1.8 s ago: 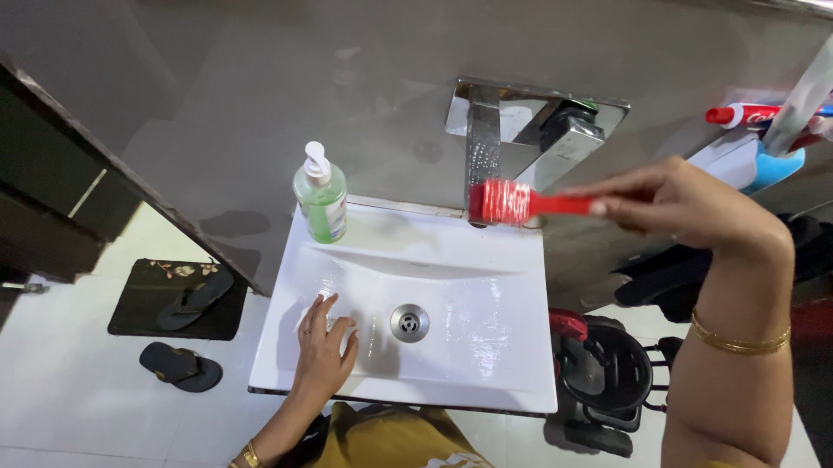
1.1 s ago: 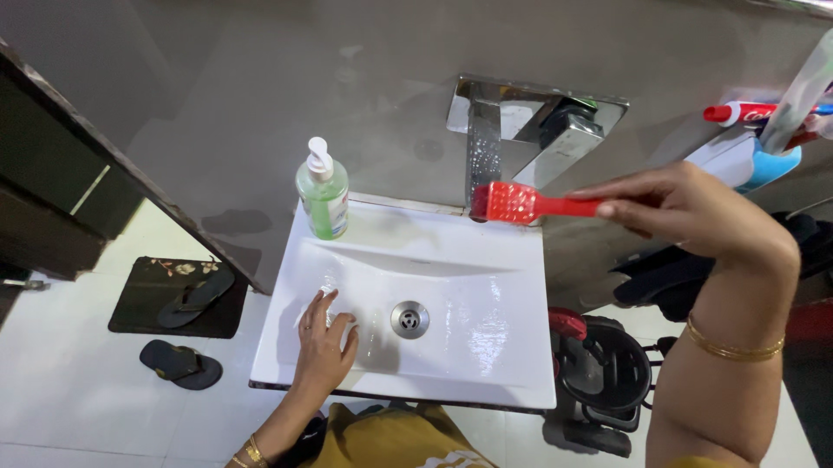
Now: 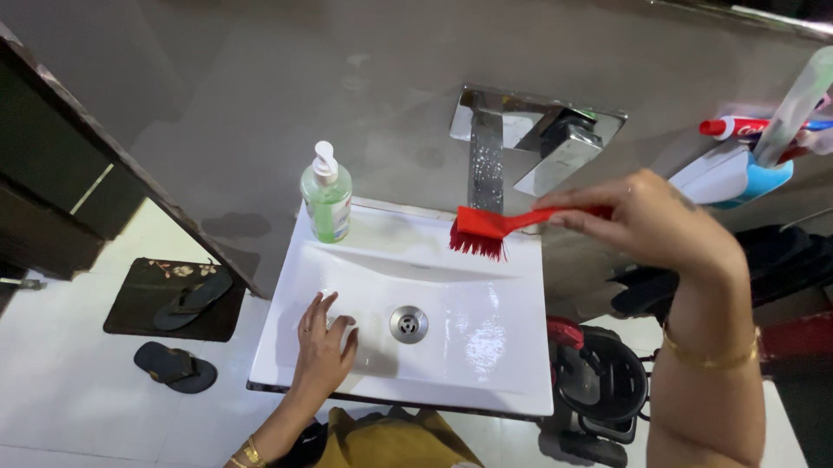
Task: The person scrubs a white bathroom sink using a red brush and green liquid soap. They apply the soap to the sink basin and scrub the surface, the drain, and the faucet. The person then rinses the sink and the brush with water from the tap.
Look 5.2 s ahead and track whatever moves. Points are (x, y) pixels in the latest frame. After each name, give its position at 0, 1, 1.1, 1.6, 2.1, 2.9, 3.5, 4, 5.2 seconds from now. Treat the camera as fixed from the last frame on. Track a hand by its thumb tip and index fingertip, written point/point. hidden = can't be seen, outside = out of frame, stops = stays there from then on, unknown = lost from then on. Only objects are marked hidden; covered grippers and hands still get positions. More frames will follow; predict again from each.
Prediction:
red scrub brush: (523, 220) (610, 111) (627, 112) (646, 113) (513, 137) (544, 129) (507, 148) (458, 137) (434, 267)
right hand: (557, 221)/(542, 198) (626, 127)/(627, 102) (636, 122)/(638, 103) (664, 118)/(659, 95) (498, 168)/(524, 137) (521, 166)/(547, 139) (473, 210)/(472, 202) (443, 172)/(455, 139) (441, 288)/(443, 273)

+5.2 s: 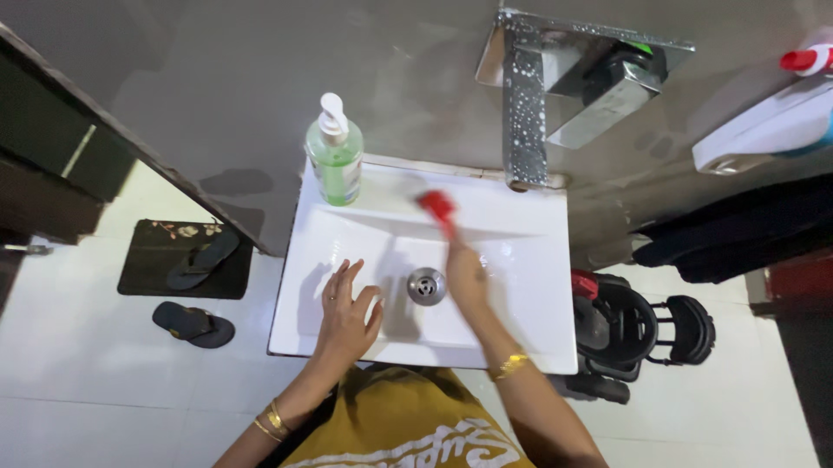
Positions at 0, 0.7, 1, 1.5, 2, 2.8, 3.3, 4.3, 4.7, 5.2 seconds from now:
red scrub brush: (448, 226) (507, 246) (457, 254) (429, 256) (394, 279) (345, 235) (348, 265) (468, 284) (464, 294) (463, 292)
left hand: (378, 305)/(375, 293) (377, 309)/(375, 297) (379, 310)/(376, 298) (375, 307)/(373, 295) (357, 307)/(355, 300) (279, 311)/(260, 273) (303, 311)/(279, 273) (306, 306)/(283, 277) (318, 310)/(294, 283) (341, 310)/(324, 285)
right hand: (456, 249)/(457, 233) (511, 274)/(518, 248) (465, 277)/(469, 254) (432, 261)/(428, 250) (407, 287)/(402, 275) (354, 256)/(353, 245) (356, 280)/(355, 261) (465, 288)/(467, 290) stops

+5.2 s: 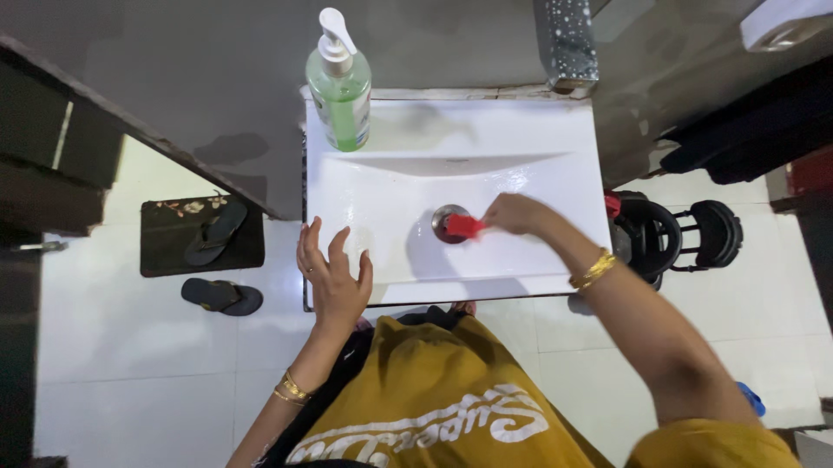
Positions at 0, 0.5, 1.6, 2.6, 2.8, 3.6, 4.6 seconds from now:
red scrub brush: (483, 225) (486, 229) (433, 237) (555, 264) (437, 271) (492, 288) (425, 316)
left hand: (365, 255)/(344, 230) (364, 254)/(347, 229) (365, 253)/(350, 230) (365, 256)/(354, 238) (362, 257)/(353, 238) (381, 262)/(374, 243) (367, 289)/(369, 249)
right hand: (487, 219)/(492, 225) (491, 227)/(493, 228) (451, 231)/(446, 230) (559, 263)/(566, 264) (430, 266)/(429, 275) (510, 319)/(514, 290) (433, 347)/(436, 319)

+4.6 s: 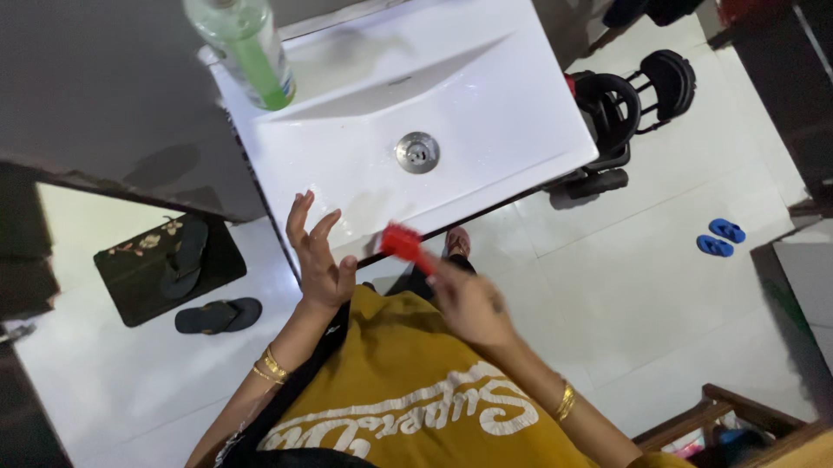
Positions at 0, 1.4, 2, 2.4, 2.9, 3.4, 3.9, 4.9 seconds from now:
red scrub brush: (422, 260) (437, 197) (348, 227) (334, 218) (258, 194) (220, 86) (244, 91) (327, 241)
left hand: (353, 251)/(340, 212) (316, 222)/(296, 209) (278, 240)/(246, 241) (274, 298)/(264, 290) (253, 283)/(261, 272) (227, 286)/(241, 279) (226, 289)/(236, 283) (264, 292)/(269, 285)
right hand: (440, 287)/(433, 259) (474, 180)/(466, 179) (396, 207)/(382, 207) (381, 195)/(368, 194) (255, 158)/(261, 158) (238, 92)/(254, 90) (246, 87)/(266, 101) (351, 268)/(357, 285)

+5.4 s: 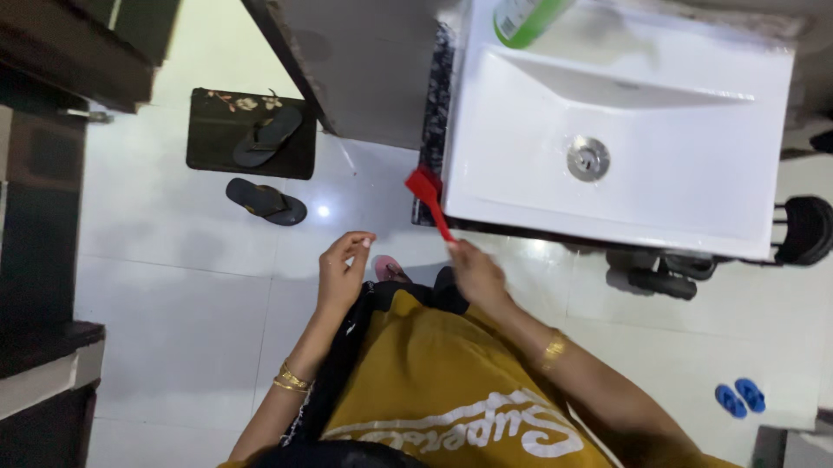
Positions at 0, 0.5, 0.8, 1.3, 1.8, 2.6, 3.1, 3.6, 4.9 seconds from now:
red scrub brush: (435, 208) (557, 250) (550, 243) (504, 236) (604, 271) (618, 260) (619, 264) (595, 257) (621, 260)
left hand: (367, 237)/(372, 234) (407, 262)/(410, 257) (414, 349)/(407, 339) (485, 251)/(488, 223) (477, 226)/(481, 200) (475, 224)/(475, 200) stops
right hand: (452, 247)/(454, 259) (567, 274)/(584, 280) (566, 260)/(588, 270) (514, 257)/(546, 269) (619, 301)/(653, 309) (632, 282)/(668, 287) (634, 288)/(668, 294) (611, 282)/(645, 281) (626, 281)/(658, 288)

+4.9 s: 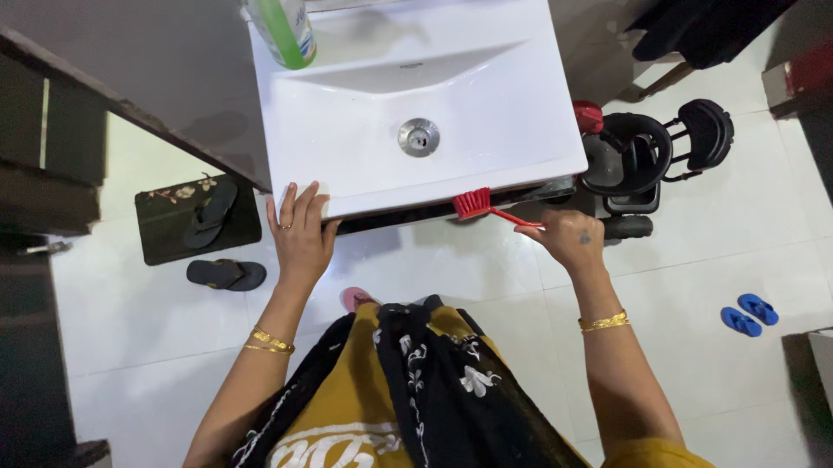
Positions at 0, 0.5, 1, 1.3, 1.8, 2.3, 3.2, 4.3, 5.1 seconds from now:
red scrub brush: (498, 213) (480, 216) (449, 228) (404, 233) (372, 238) (382, 249) (579, 204) (558, 58) (554, 65)
left hand: (339, 220)/(325, 200) (338, 221)/(323, 200) (327, 225)/(320, 200) (286, 238)/(273, 213) (282, 235)/(271, 211) (376, 195)/(375, 171) (493, 177)/(474, 144) (516, 151)/(495, 124) (513, 154)/(492, 126)
right hand: (508, 232)/(542, 229) (497, 234)/(529, 230) (466, 248)/(498, 244) (425, 253)/(457, 249) (390, 253)/(429, 258) (401, 264)/(440, 265) (604, 229)/(590, 221) (573, 70)/(563, 62) (569, 79)/(557, 71)

